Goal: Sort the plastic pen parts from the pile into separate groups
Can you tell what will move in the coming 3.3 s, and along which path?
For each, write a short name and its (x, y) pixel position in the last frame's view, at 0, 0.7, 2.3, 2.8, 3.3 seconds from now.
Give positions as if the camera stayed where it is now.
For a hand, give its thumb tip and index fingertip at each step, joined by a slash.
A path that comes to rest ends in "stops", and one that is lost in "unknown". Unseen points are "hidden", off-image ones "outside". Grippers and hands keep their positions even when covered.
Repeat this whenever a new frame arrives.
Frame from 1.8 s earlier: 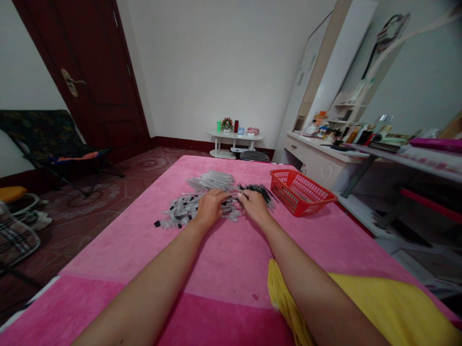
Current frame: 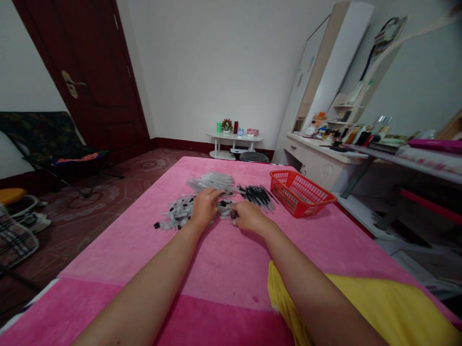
translucent pen barrel: (221, 193) (204, 186) (219, 184) (299, 177) (297, 180)
small black pen grip: (234, 214) (243, 193) (240, 199) (307, 184) (302, 183)
left hand: (215, 199)/(225, 193) (215, 184)/(212, 185) (225, 186)/(225, 185) (192, 194)/(194, 190) (193, 198)/(201, 194)
right hand: (236, 221)/(234, 219) (238, 198)/(240, 195) (233, 202)/(236, 207) (299, 185)/(303, 184) (294, 183)/(297, 181)

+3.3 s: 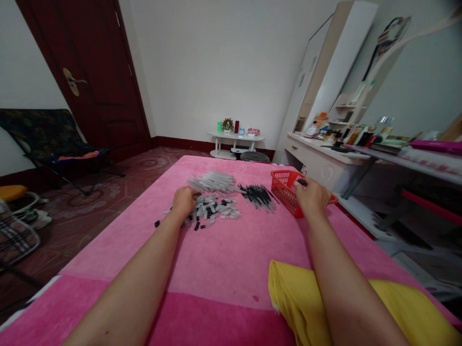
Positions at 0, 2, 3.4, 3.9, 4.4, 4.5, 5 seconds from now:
translucent pen barrel: hidden (213, 191) (203, 182) (218, 191) (225, 194) stops
small black pen grip: hidden hidden (198, 223) (242, 198) stops
left hand: (194, 197)/(201, 193) (206, 200)/(219, 191) (202, 190)/(207, 182) (210, 197)/(220, 190) (211, 203)/(225, 195) stops
right hand: (295, 182)/(299, 181) (268, 193)/(269, 193) (209, 227)/(199, 227) (239, 201)/(237, 199) stops

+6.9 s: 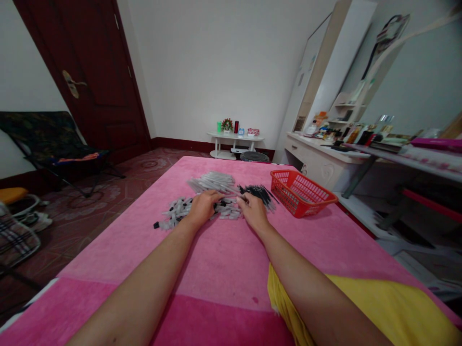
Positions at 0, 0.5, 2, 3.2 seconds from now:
translucent pen barrel: (228, 195) (228, 194) (225, 194) (203, 182)
left hand: (213, 203)/(226, 197) (212, 203)/(226, 197) (210, 202)/(223, 195) (215, 186)/(212, 185)

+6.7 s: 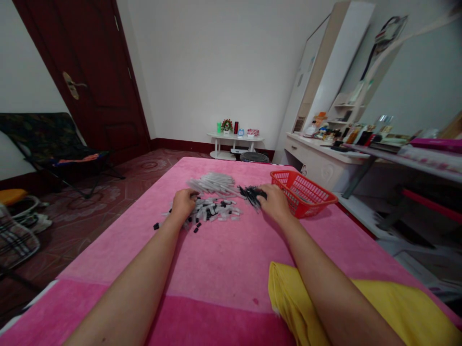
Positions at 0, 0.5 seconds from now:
left hand: (196, 198)/(199, 193) (206, 195)/(208, 192)
right hand: (260, 196)/(256, 191) (244, 206)/(241, 203)

